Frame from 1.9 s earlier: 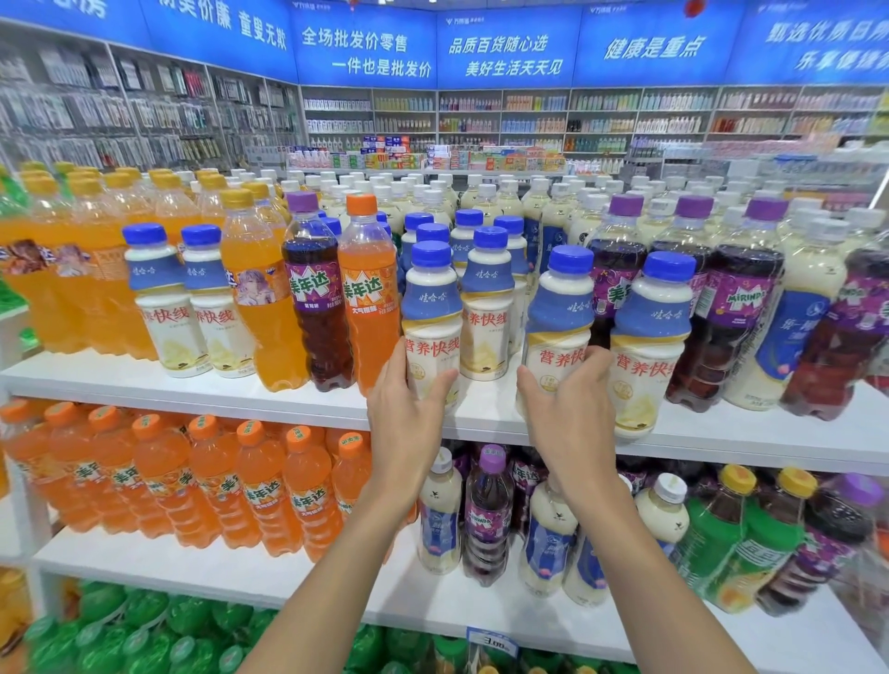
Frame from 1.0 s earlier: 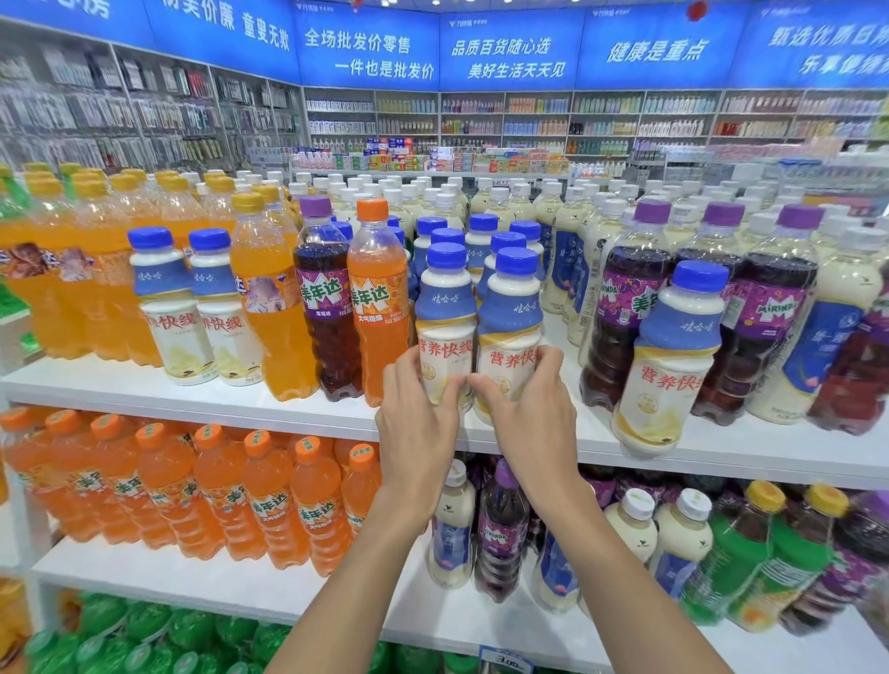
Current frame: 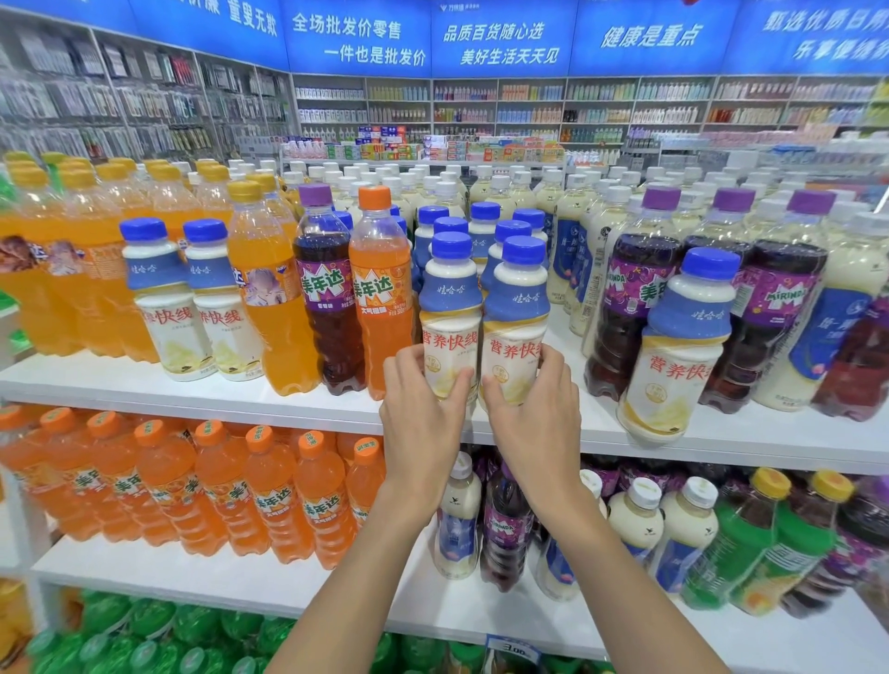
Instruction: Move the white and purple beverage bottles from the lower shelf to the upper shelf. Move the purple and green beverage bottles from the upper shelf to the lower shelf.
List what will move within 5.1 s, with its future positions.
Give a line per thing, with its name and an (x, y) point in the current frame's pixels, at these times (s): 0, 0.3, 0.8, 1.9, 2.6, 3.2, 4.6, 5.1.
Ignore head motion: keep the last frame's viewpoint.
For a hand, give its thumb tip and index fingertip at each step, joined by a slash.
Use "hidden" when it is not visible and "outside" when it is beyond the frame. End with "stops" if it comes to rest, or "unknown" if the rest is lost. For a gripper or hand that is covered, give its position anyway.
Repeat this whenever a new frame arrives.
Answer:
purple grape Mirinda bottle: (507, 527) (507, 527) (507, 527) (507, 527) (522, 513) (515, 524) (693, 530) (726, 504)
left hand: (467, 366)/(430, 350) (465, 367)/(430, 353) (463, 385)/(427, 353) (538, 536)/(495, 475) (548, 509)/(509, 471) (549, 537)/(503, 489) (760, 544)/(712, 496) (806, 518)/(743, 474)
right hand: (489, 375)/(534, 348) (489, 375)/(535, 348) (493, 391)/(528, 356) (600, 600)/(615, 563) (641, 601)/(656, 575) (686, 590)/(705, 561) (823, 471)/(845, 431) (847, 412)/(870, 375)

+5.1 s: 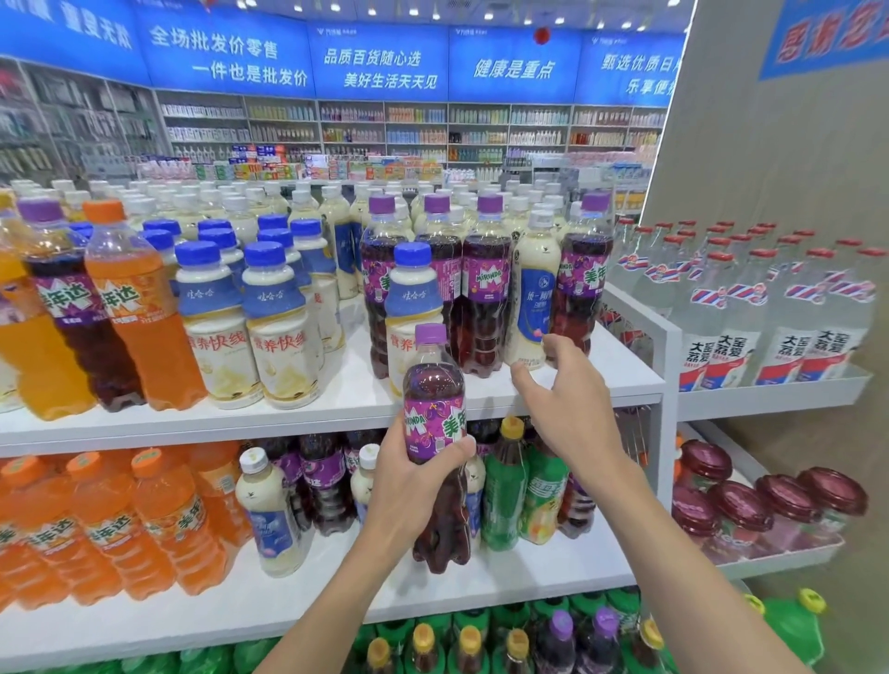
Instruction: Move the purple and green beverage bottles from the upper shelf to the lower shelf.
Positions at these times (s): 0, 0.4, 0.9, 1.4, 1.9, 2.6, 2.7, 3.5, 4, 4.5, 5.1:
purple grape Mirinda bottle: (436, 445) (432, 423) (392, 425) (347, 467) (305, 504) (296, 531) (295, 536) (312, 517) (317, 508) (321, 500) (314, 499)
purple grape Mirinda bottle: (485, 288) (485, 288) (483, 287) (485, 287) (529, 317) (443, 491) (429, 510) (380, 549) (380, 557) (379, 559) (365, 564)
left hand: (475, 442)/(449, 419) (466, 423)/(448, 398) (427, 430)/(411, 406) (378, 471)/(364, 450) (336, 506)/(323, 482) (329, 533)/(308, 499) (331, 532)/(305, 501) (346, 519)/(317, 491) (347, 531)/(317, 500) (345, 529)/(322, 514) (288, 521)/(258, 502)
right hand: (518, 359)/(542, 331) (481, 294)/(516, 262) (464, 261)/(513, 221) (456, 294)/(499, 270) (484, 317)/(523, 297) (396, 492)/(422, 453) (387, 509)/(409, 465) (339, 556)/(365, 505) (340, 566)/(367, 521) (339, 566)/(366, 519) (320, 572)/(350, 524)

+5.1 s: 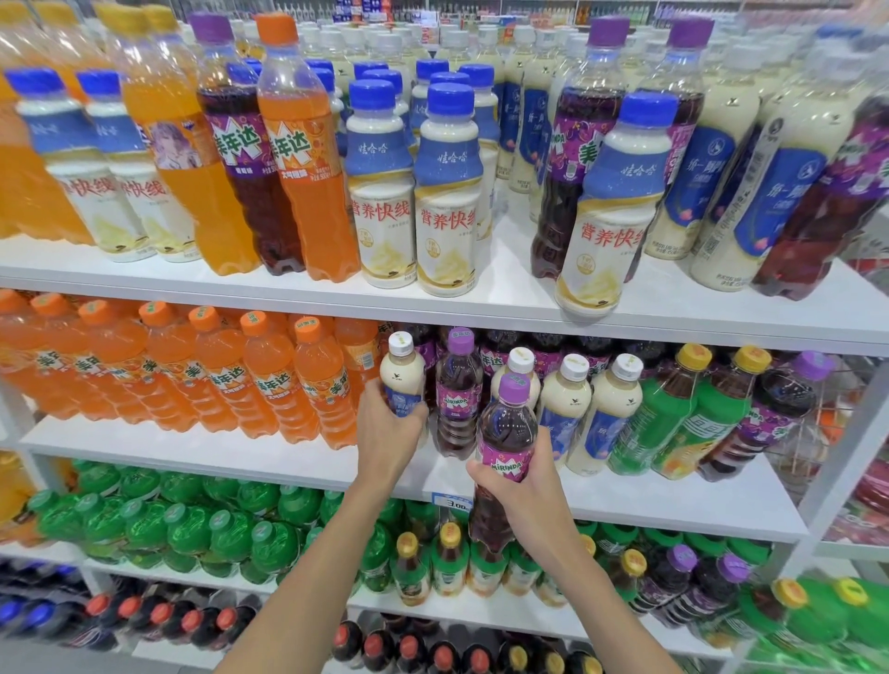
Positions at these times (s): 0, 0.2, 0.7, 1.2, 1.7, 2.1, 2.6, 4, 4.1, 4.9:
purple grape Mirinda bottle: (503, 463) (497, 463) (460, 448) (394, 399) (393, 389) (400, 389) (406, 389) stops
cream milk tea bottle with blue label: (403, 392) (403, 391) (375, 419) (319, 429) (308, 427) (302, 432) (306, 441) (418, 434) (427, 434) (585, 390)
left hand: (424, 407)/(396, 383) (431, 406)/(406, 388) (404, 438)/(393, 431) (355, 458)/(358, 441) (346, 457)/(351, 439) (343, 463)/(349, 446) (348, 472)/(354, 455) (455, 451)/(443, 434) (464, 448)/(452, 430) (613, 408)/(586, 385)
right hand: (468, 463)/(498, 424) (463, 462)/(494, 417) (425, 447)/(456, 413) (364, 402)/(403, 375) (367, 383)/(411, 366) (376, 405)/(417, 390) (391, 415)/(420, 414) (466, 449)/(487, 452) (485, 450)/(504, 452) (643, 408)/(658, 402)

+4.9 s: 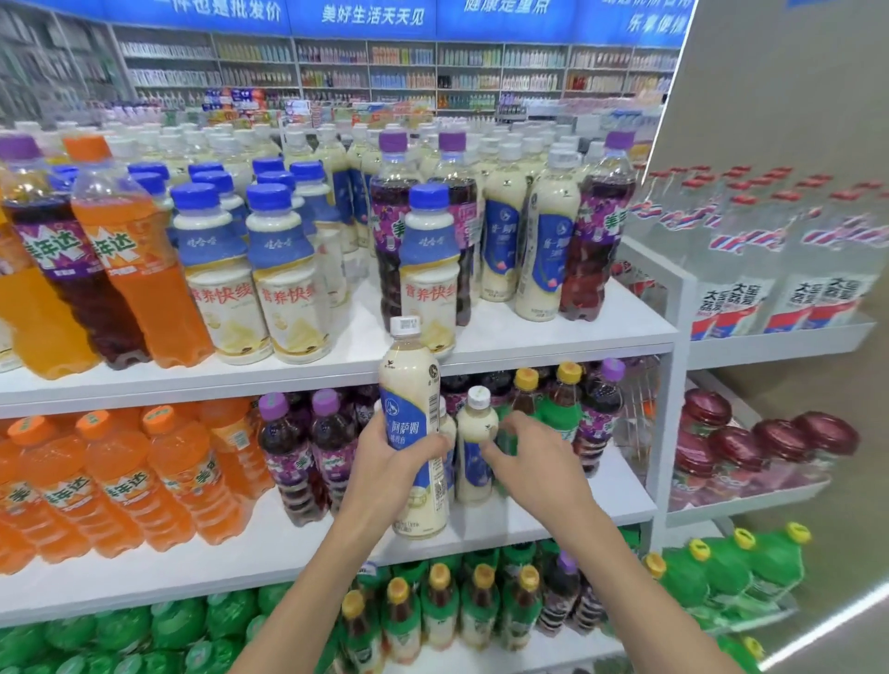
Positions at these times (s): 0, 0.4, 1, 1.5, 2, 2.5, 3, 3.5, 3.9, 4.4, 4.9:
cream milk tea bottle with blue label: (414, 425) (476, 373) (499, 351) (514, 360) (533, 385) (518, 409) (579, 376) (631, 253) (614, 240) (603, 236) (599, 232)
purple grape Mirinda bottle: (599, 228) (599, 228) (597, 226) (633, 238) (646, 319) (612, 404) (658, 408) (726, 369) (711, 344) (705, 358) (708, 362)
left hand: (454, 436)/(434, 421) (516, 388)/(493, 380) (534, 363)/(517, 358) (554, 370)/(526, 357) (571, 396)/(546, 384) (544, 416)/(530, 405) (611, 376)/(586, 370) (659, 263)/(631, 254) (639, 251)/(607, 245) (620, 274)/(582, 255) (615, 270)/(573, 240)
right hand: (488, 431)/(503, 423) (574, 308)/(593, 296) (570, 257)/(603, 247) (600, 267)/(624, 246) (608, 349)/(626, 320) (577, 424)/(598, 391) (628, 431)/(646, 402) (693, 396)/(707, 358) (681, 370)/(692, 337) (673, 383)/(685, 355) (677, 387)/(687, 358)

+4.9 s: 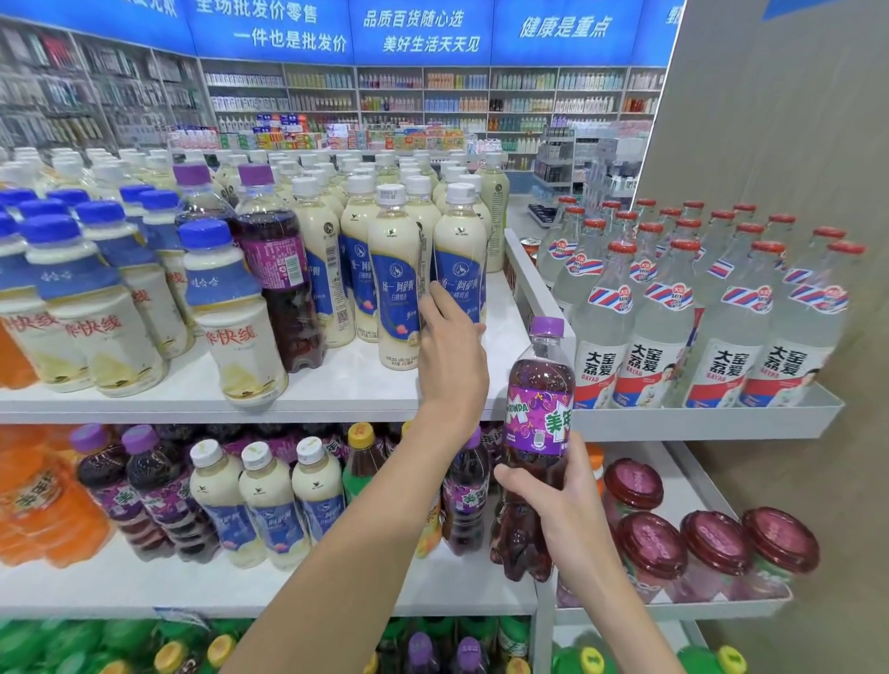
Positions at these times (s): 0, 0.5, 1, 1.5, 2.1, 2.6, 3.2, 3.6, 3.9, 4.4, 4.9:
purple grape Mirinda bottle: (535, 446) (529, 453) (523, 475) (496, 513) (508, 533) (504, 537) (504, 532) (454, 546) (414, 532) (405, 521) (411, 514)
green Sprite tea bottle with yellow cap: (431, 528) (431, 528) (431, 528) (431, 528) (422, 489) (430, 520) (423, 524) (378, 541) (354, 524) (340, 521) (338, 528)
left hand: (479, 319)/(429, 283) (474, 329)/(430, 288) (463, 350)/(429, 303) (421, 450)/(398, 414) (436, 472)/(407, 441) (459, 512)/(421, 485) (455, 524)/(432, 497) (411, 541)/(397, 520) (379, 530)/(364, 501) (356, 526)/(349, 497) (351, 534)/(350, 500)
right hand: (496, 472)/(521, 436) (492, 480)/(518, 440) (485, 498)/(511, 462) (463, 537)/(488, 496) (472, 555)/(501, 517) (473, 564)/(499, 526) (471, 557)/(497, 517) (425, 585)/(451, 540) (391, 565)/(424, 521) (387, 543)/(419, 513) (395, 548)/(432, 516)

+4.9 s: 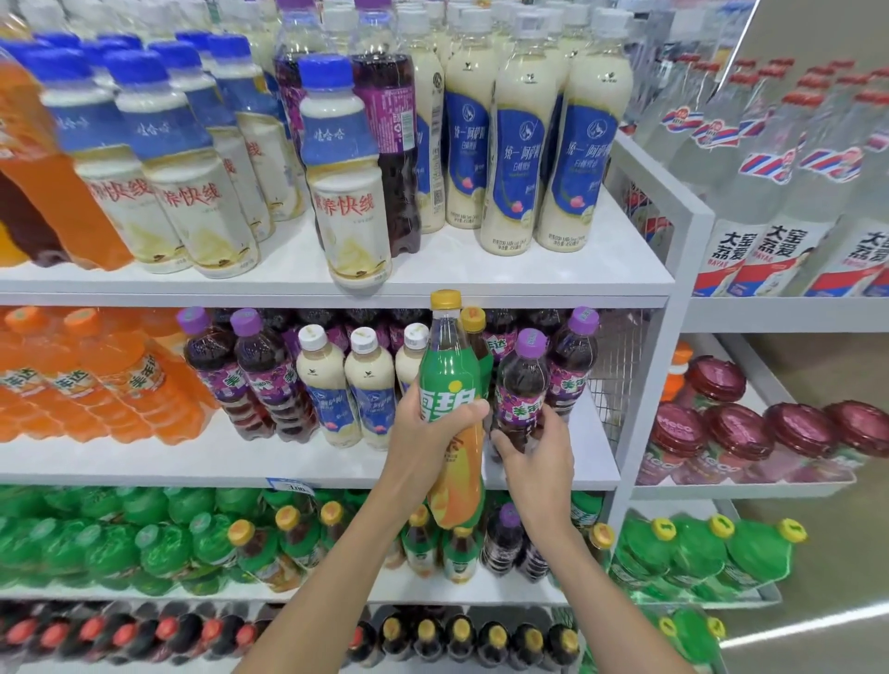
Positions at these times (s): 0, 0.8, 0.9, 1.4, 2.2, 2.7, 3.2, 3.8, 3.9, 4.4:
purple grape Mirinda bottle: (520, 397) (514, 378) stops
green Sprite tea bottle with yellow cap: (451, 409) (431, 412) (431, 413) (410, 422) (364, 543) outside (409, 626) (420, 639) (421, 640) (436, 641)
purple grape Mirinda bottle: (503, 539) (503, 539) (503, 539) (503, 539) (503, 539) (503, 539) (503, 539) (495, 543) (494, 546) (517, 587)
left hand: (485, 409)/(473, 380) (468, 412)/(454, 390) (468, 413)/(457, 390) (456, 421)/(442, 398) (424, 504)/(408, 480) (434, 613)/(415, 587) (444, 591)/(427, 571) (449, 617)/(425, 593) (449, 620)/(426, 598) (455, 623)/(439, 597)
right hand: (495, 429)/(528, 403) (496, 409)/(531, 398) (494, 407)/(530, 401) (496, 411)/(529, 399) (473, 502)/(500, 469) (499, 600)/(513, 579) (496, 547)/(522, 514) (484, 565)/(501, 528) (480, 571)/(500, 535) (499, 597)/(525, 561)

